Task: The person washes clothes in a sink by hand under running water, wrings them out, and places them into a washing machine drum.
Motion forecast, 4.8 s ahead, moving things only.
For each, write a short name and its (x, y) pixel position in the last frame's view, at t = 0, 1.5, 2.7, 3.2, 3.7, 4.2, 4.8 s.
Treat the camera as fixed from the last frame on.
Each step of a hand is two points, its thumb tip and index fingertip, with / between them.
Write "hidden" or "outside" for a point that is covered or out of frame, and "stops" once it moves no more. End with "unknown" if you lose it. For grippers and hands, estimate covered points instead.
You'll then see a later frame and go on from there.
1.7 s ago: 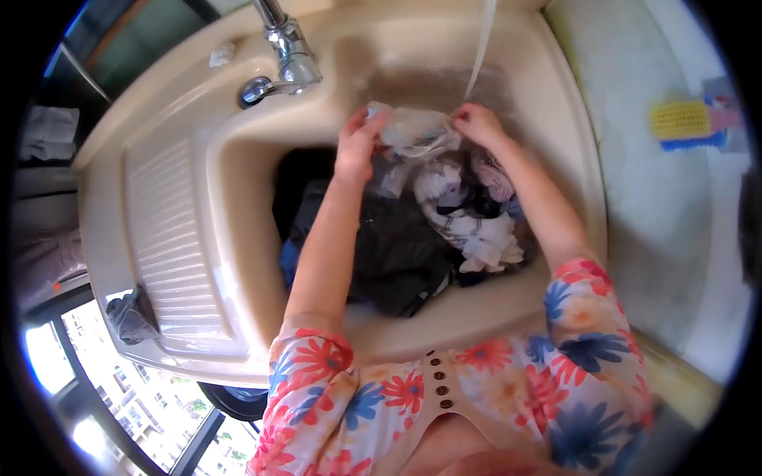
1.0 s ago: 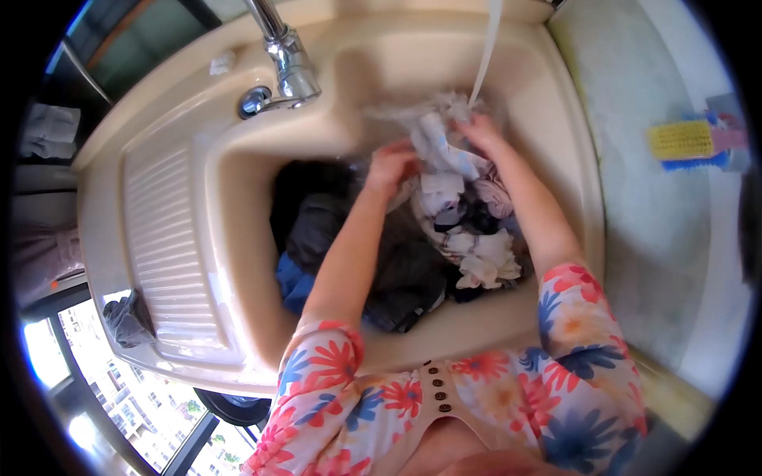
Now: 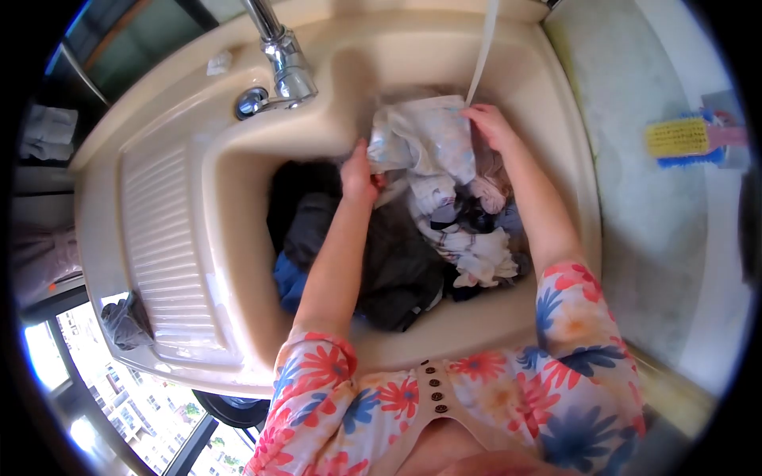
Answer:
white garment with pale blue print: (423, 137) (438, 136) (468, 215) (469, 215) (426, 146) (420, 154) (412, 151)
left hand: (365, 139)/(372, 149) (380, 166)/(382, 146) (387, 200)/(396, 206) (434, 164)/(436, 160) (318, 170)/(303, 173) (384, 176)/(361, 174) (320, 150)/(329, 149)
right hand: (462, 111)/(461, 115) (478, 112)/(478, 103) (519, 268)/(525, 261) (530, 257)/(537, 249) (532, 96)/(536, 94) (474, 137)/(478, 132) (495, 106)/(490, 99)

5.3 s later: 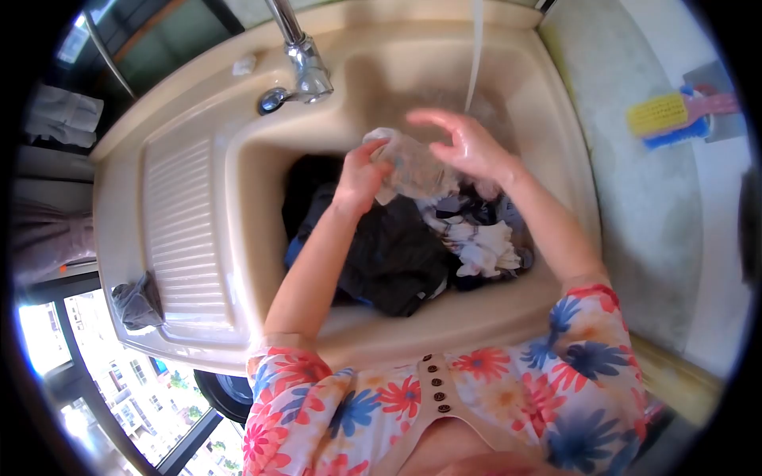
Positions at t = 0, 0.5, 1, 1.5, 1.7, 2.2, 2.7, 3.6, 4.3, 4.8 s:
white garment with pale blue print: (411, 167) (402, 130) (423, 132) (378, 167) (419, 144) (406, 193) (411, 152) (391, 155) (397, 156) (424, 187)
left hand: (393, 166)/(398, 144) (374, 122)/(386, 100) (421, 146)/(428, 139) (381, 135)/(397, 130) (376, 141)/(384, 142) (389, 143)/(423, 150) (402, 161)/(424, 144) (414, 180)/(391, 174) (369, 173)/(403, 154) (379, 185)/(432, 177)
right hand: (437, 145)/(413, 118) (432, 121)/(433, 104) (431, 132)/(439, 121) (379, 168)/(378, 146) (445, 117)/(454, 111) (429, 229)/(407, 217) (453, 122)/(404, 123) (382, 136)/(385, 117) (456, 116)/(389, 116) (440, 126)/(404, 113)

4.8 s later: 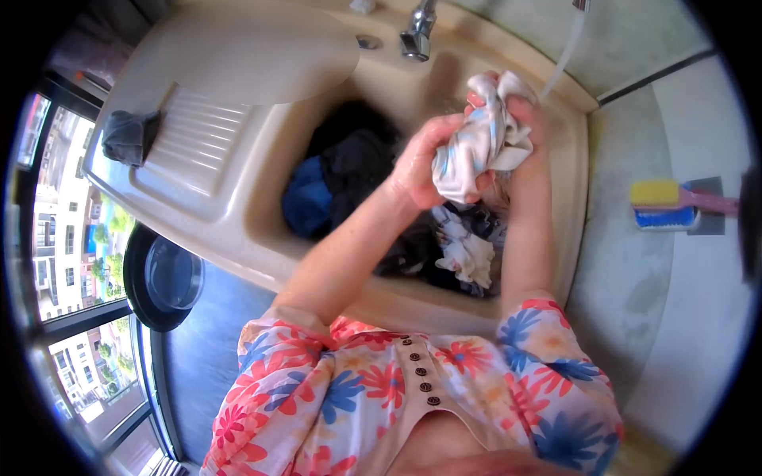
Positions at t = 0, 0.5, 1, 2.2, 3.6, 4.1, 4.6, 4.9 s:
white garment with pale blue print: (482, 137) (421, 125) hidden hidden hidden hidden hidden hidden
white plaid ruffled garment: (464, 250) (464, 250) (464, 250) (464, 250) (464, 250) (440, 206) (497, 130) (453, 147)
left hand: (456, 115)/(492, 131) (451, 163)/(423, 147) (236, 82)/(240, 61) (187, 239)/(193, 235) (445, 145)/(442, 135) (411, 140)/(418, 123) (427, 213)/(429, 204) (431, 207)/(438, 197)
right hand: (515, 102)/(492, 87) (418, 120)/(427, 117) (374, 95)/(367, 92) (253, 138)/(252, 135) (470, 196)/(470, 180) (424, 202)/(434, 188) (542, 114)/(536, 114) (482, 151)/(492, 159)

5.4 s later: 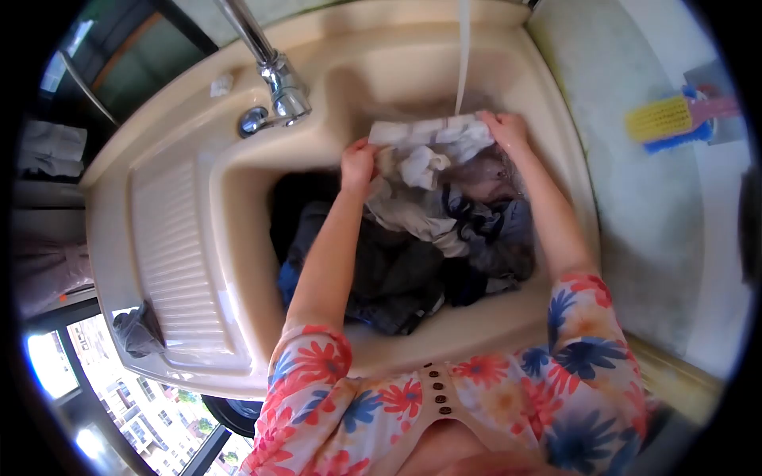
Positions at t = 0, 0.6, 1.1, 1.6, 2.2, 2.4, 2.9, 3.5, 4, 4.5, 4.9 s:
white plaid ruffled garment: (429, 143) (416, 173) (428, 155) (413, 146) (411, 161) (424, 153) (418, 142) (431, 175) (422, 140) (422, 168) (413, 180)
left hand: (379, 140)/(381, 141) (392, 137)/(411, 143) (396, 175)/(371, 146) (367, 132)/(388, 130) (393, 157)/(403, 159) (375, 155)/(368, 145) (380, 135)/(392, 131) (388, 165)/(399, 162) (403, 165)/(389, 157) (395, 151)/(373, 160) (398, 148)/(404, 153)
right hand: (478, 115)/(485, 130) (434, 115)/(443, 124) (488, 176)/(495, 179) (417, 137)/(419, 127) (395, 150)/(401, 142) (477, 100)/(484, 104) (441, 118)/(446, 115) (385, 167)/(389, 162) (434, 133)/(440, 121) (381, 182)/(389, 178) (403, 146)/(406, 144)

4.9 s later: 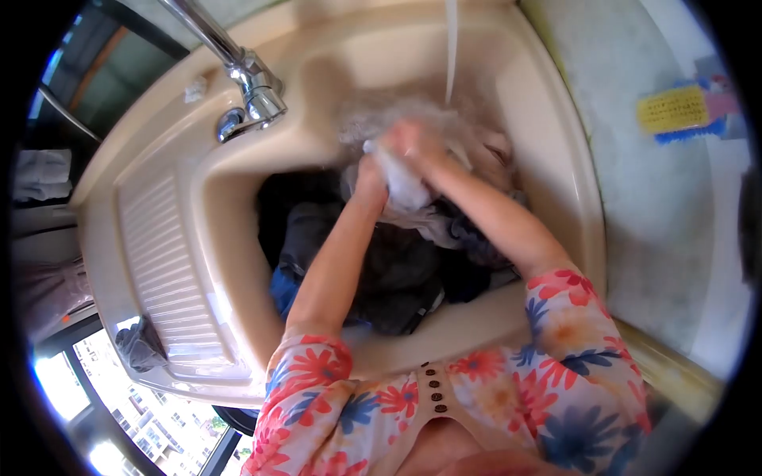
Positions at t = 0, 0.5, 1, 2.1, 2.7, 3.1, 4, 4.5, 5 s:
white plaid ruffled garment: (405, 173) (416, 139) (404, 147) (424, 131) (423, 154) (411, 169) (436, 151) (421, 119) (410, 142)
left hand: (387, 140)/(393, 145) (371, 145)/(366, 129) (381, 133)/(388, 136) (385, 144)/(373, 144) (384, 139)/(380, 148) (372, 193)/(369, 178) (261, 17)/(252, 32) (404, 60)/(353, 56) (387, 175)/(378, 168)
right hand: (391, 138)/(395, 135) (455, 105)/(455, 101) (398, 115)/(403, 108) (447, 90)/(453, 90) (446, 116)/(454, 111) (462, 175)/(456, 154) (596, 33)/(606, 25) outside (446, 165)/(442, 157)

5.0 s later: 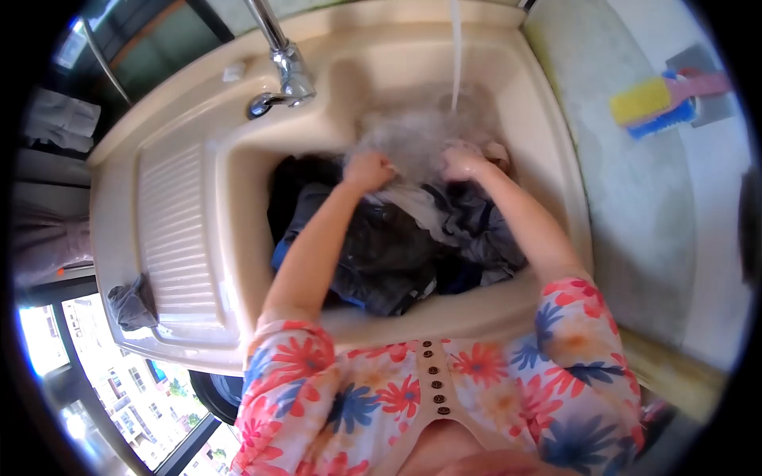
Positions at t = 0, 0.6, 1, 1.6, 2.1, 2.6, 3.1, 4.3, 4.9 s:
white plaid ruffled garment: (414, 145) (406, 176) (416, 164) (400, 137) (416, 132) (424, 60) (405, 129) (400, 132) (386, 51)
left hand: (391, 171)/(384, 165) (363, 236)/(365, 226) (368, 169)/(362, 165) (396, 106)/(395, 97) (352, 219)/(357, 210) unknown
right hand: (445, 169)/(442, 162) (465, 225)/(460, 211) (482, 151)/(483, 145) (401, 101)/(398, 75) (425, 86)/(421, 80) outside (424, 135)/(420, 129) (418, 133)/(413, 122) unknown

